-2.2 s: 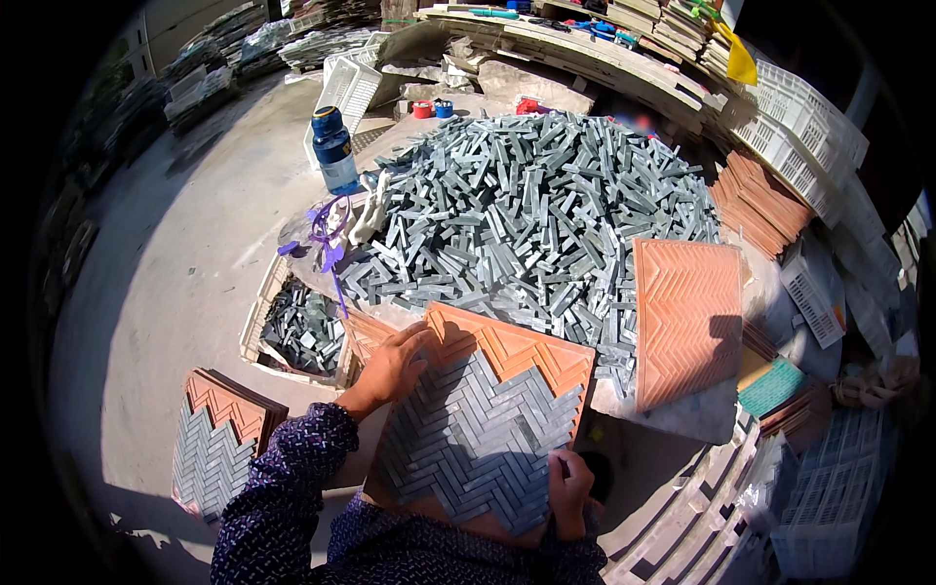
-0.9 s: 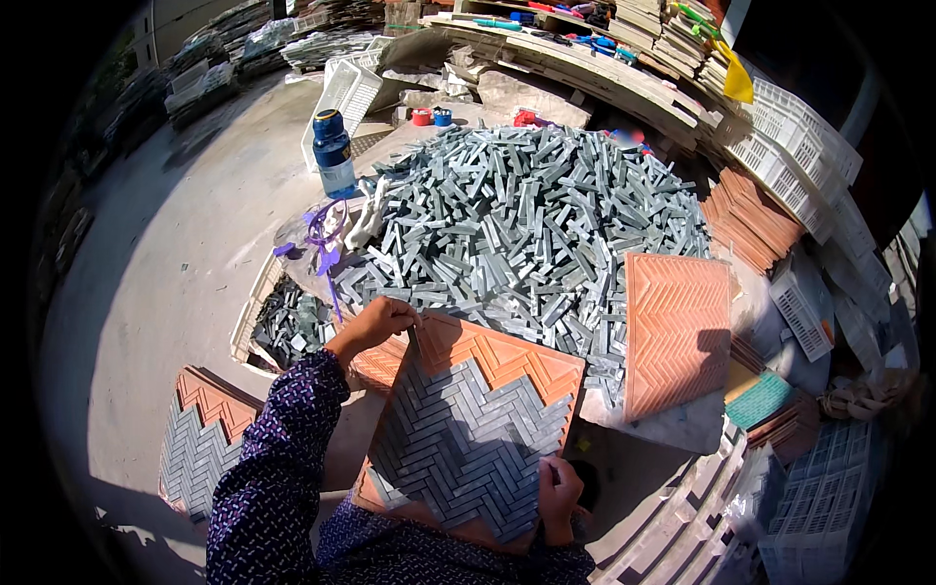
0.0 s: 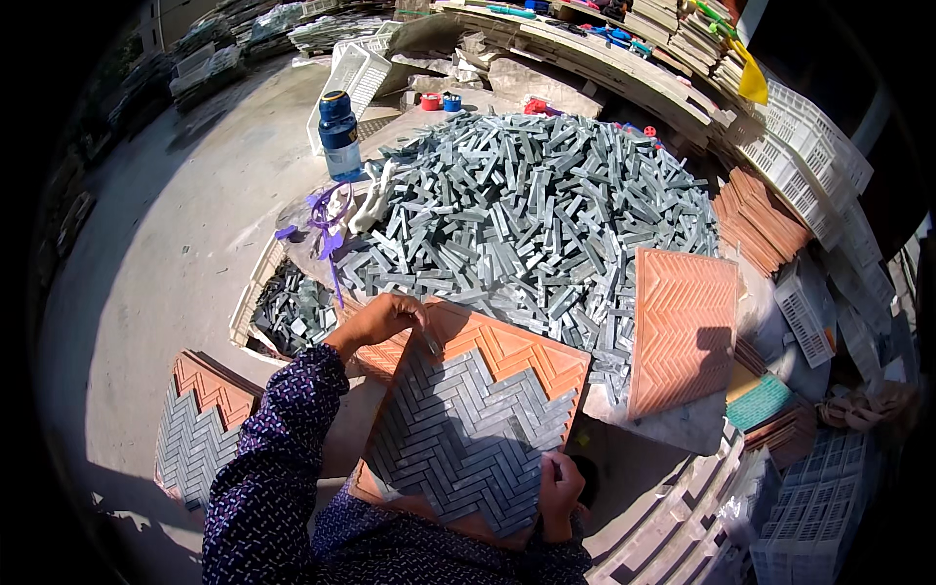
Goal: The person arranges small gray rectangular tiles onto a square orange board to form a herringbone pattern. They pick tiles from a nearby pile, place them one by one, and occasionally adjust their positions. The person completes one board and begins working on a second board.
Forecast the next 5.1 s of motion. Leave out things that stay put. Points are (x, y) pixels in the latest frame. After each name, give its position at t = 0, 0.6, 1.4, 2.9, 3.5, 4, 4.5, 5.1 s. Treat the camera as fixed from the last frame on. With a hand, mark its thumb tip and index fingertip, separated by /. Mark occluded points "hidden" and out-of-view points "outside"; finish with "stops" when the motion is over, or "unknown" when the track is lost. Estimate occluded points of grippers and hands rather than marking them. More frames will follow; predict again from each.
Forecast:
small gray rectangular tile: (426, 333) (432, 334) (420, 335) (440, 404) (446, 409) (476, 454) (486, 480) (484, 479)
left hand: (416, 324)/(424, 323) (416, 330)/(430, 325) (425, 346)/(421, 327) (423, 398)/(419, 381) (434, 406)/(428, 390) (460, 450)/(463, 437) (472, 477)/(472, 465) (471, 480)/(471, 467)
right hand: (545, 457)/(547, 455) (546, 458)/(548, 455) (549, 457)/(551, 455) (550, 458)/(551, 456) (554, 458)/(553, 457) (540, 473)/(537, 468) (516, 481)/(504, 482) (516, 479)/(504, 479)

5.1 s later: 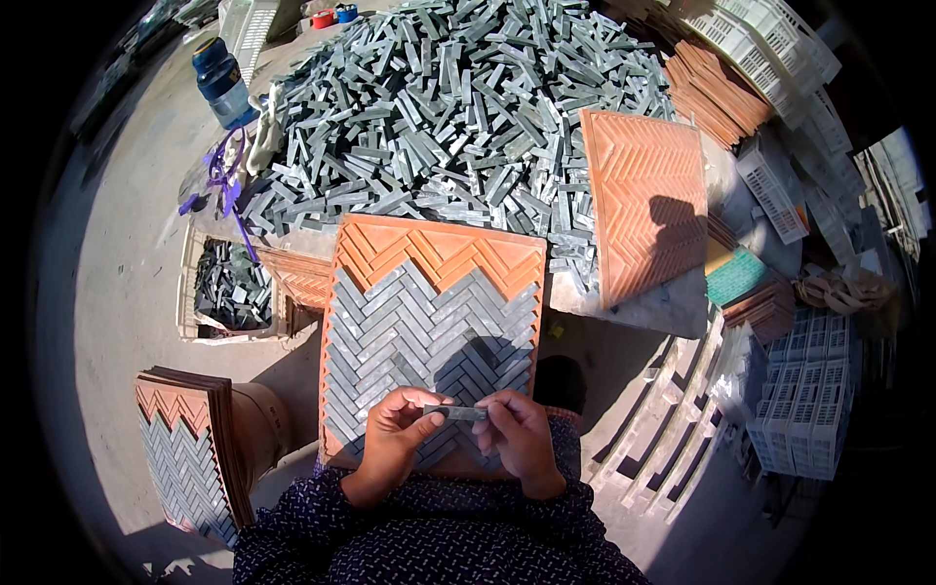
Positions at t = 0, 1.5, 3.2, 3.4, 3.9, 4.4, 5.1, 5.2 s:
orange board with gray herringbone tiles: (436, 341) (436, 341) (429, 343) (430, 346) (427, 345) (428, 341) (360, 360) (366, 356)
small gray rectangular tile: (455, 412) (368, 260) hidden hidden hidden hidden hidden hidden
left hand: (440, 418)/(436, 403) (343, 381)/(346, 373) (443, 346)/(424, 278) (441, 347)/(424, 281) (444, 417)/(445, 356) (327, 437)/(310, 410) (294, 444)/(338, 410) (292, 435)/(332, 403)
right hand: (491, 404)/(478, 407) (377, 272)/(372, 251) (546, 365)/(545, 355) (542, 369)/(542, 357) (532, 381)/(520, 371) (531, 403)/(503, 399) (444, 441)/(401, 435) (450, 433)/(405, 435)

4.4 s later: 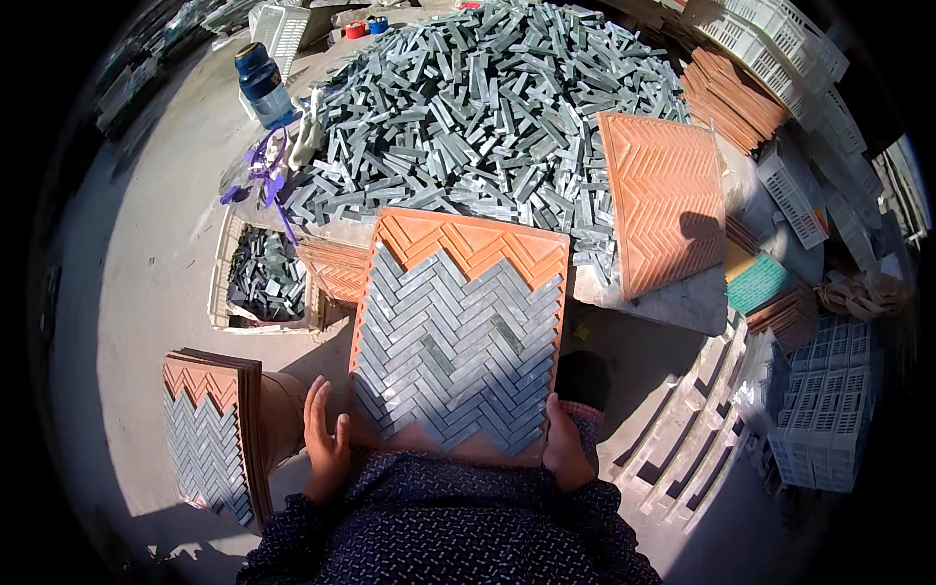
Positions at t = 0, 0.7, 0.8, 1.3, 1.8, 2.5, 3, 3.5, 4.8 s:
orange board with gray herringbone tiles: (458, 333) (380, 351) (385, 349) (359, 341) (222, 432) (217, 438) (225, 432) (222, 432) (217, 430)
left hand: (354, 416)/(340, 389) (321, 419)/(367, 390) (320, 411)/(362, 384) (282, 401)/(310, 384) (215, 508)/(222, 476) (209, 514)/(213, 489) (207, 503)/(219, 508) (204, 503)/(220, 511) (238, 533)/(253, 521)
right hand: (554, 395)/(528, 392) (469, 421)/(427, 416) (475, 414)/(430, 418) (522, 339)/(478, 336) (459, 336)/(439, 352) (466, 345)/(449, 359) stops

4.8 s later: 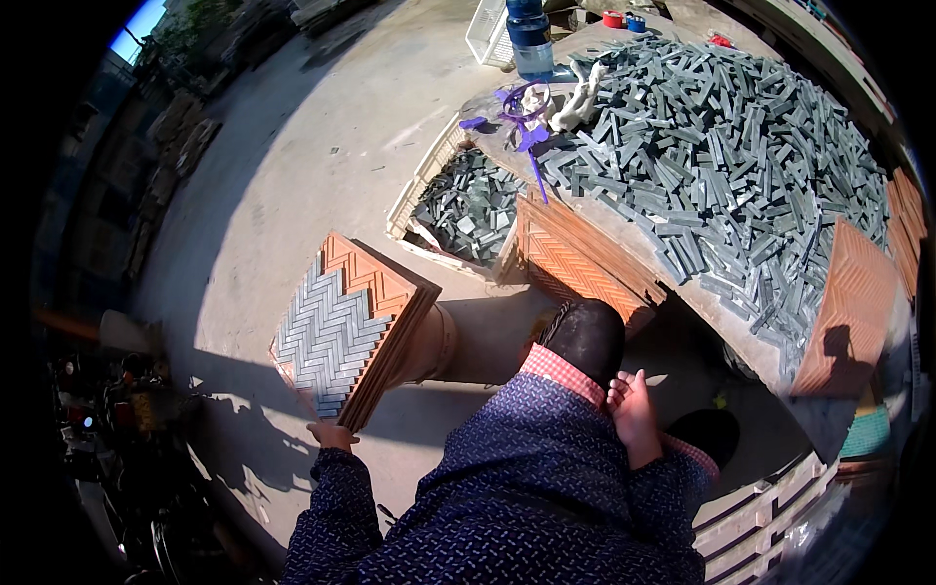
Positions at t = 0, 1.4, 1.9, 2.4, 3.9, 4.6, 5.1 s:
orange grooved herringbone board: (848, 310) (842, 315) (871, 317) (696, 410) (645, 411) (658, 385) (674, 376)
left hand: (307, 422)/(327, 418) (442, 366)/(440, 347) (464, 369)/(469, 363) (559, 373)/(596, 367) (539, 395)/(555, 389) (562, 358)/(569, 366) (685, 219)/(678, 172)
right hand: (643, 370)/(618, 375) (807, 390)/(790, 388) (844, 395)/(844, 380) (689, 515)/(703, 479) (631, 533)/(643, 508) (655, 499)/(657, 481) (774, 297)/(802, 279)

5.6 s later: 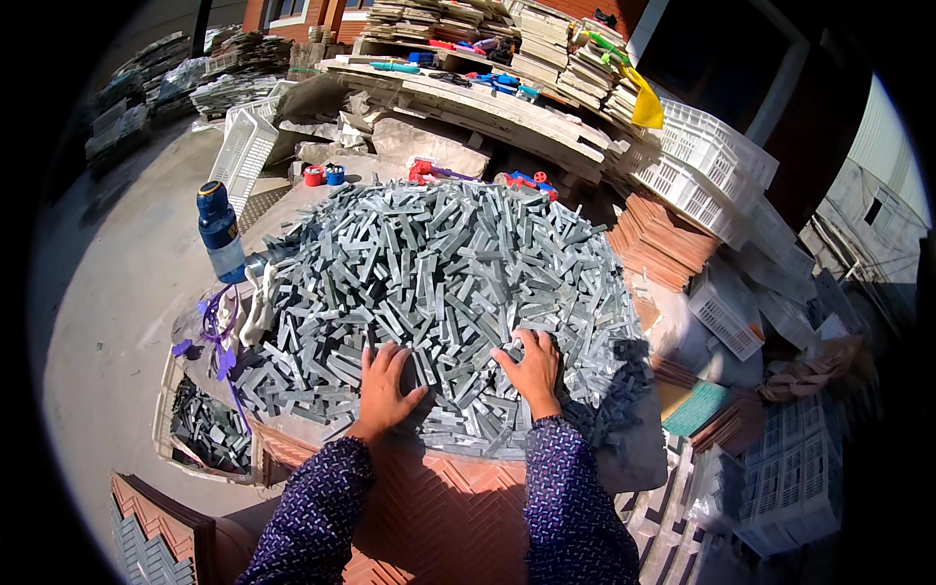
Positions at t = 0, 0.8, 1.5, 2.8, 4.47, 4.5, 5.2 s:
bunch of gray rectangular tiles: (458, 386) (463, 401) (447, 399) (458, 403) (446, 456) (446, 459) (434, 478)
left hand: (423, 390)/(404, 351) (459, 395)/(440, 360) (448, 392)/(448, 369) (462, 376)/(439, 366) (444, 423)/(439, 396) (444, 428)/(440, 402) (429, 433)/(429, 410)
right hand: (492, 355)/(515, 336) (469, 386)/(492, 355) (447, 397)/(467, 360) (467, 384)/(484, 361) (463, 414)/(475, 394) (460, 418)/(470, 400) (440, 429)/(447, 398)

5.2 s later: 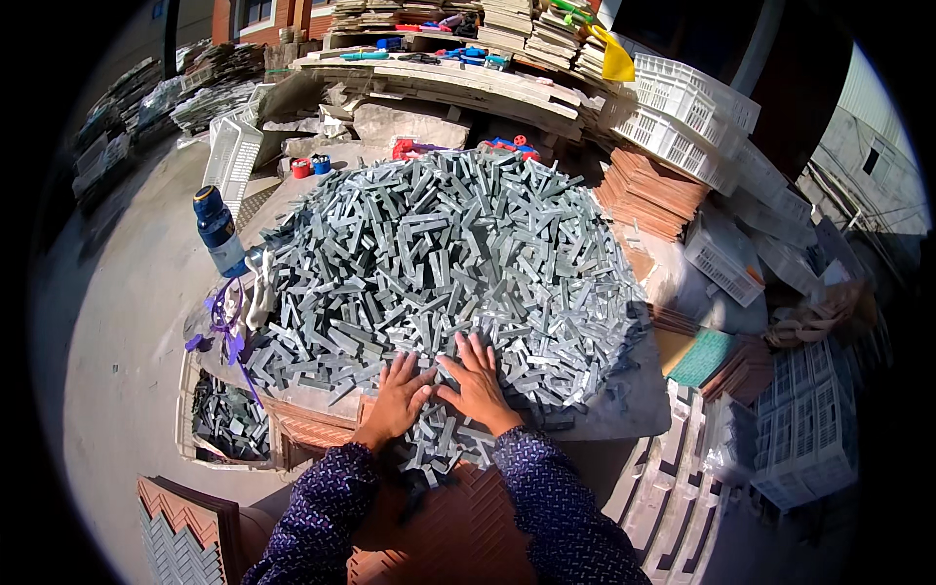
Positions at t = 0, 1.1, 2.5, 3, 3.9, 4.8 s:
bunch of gray rectangular tiles: (437, 436) (441, 460) (436, 463) (434, 459) (442, 465) (442, 465)
left hand: (428, 392)/(427, 370) (425, 484)/(423, 447) (430, 555)/(430, 531) (428, 555)/(428, 536) (425, 522)/(419, 499) (435, 542)/(433, 526)
right hand: (438, 387)/(442, 356) (442, 499)/(436, 464) (457, 462)/(469, 442) (478, 461)/(486, 443) (469, 534)/(470, 525) (485, 534)/(486, 524)

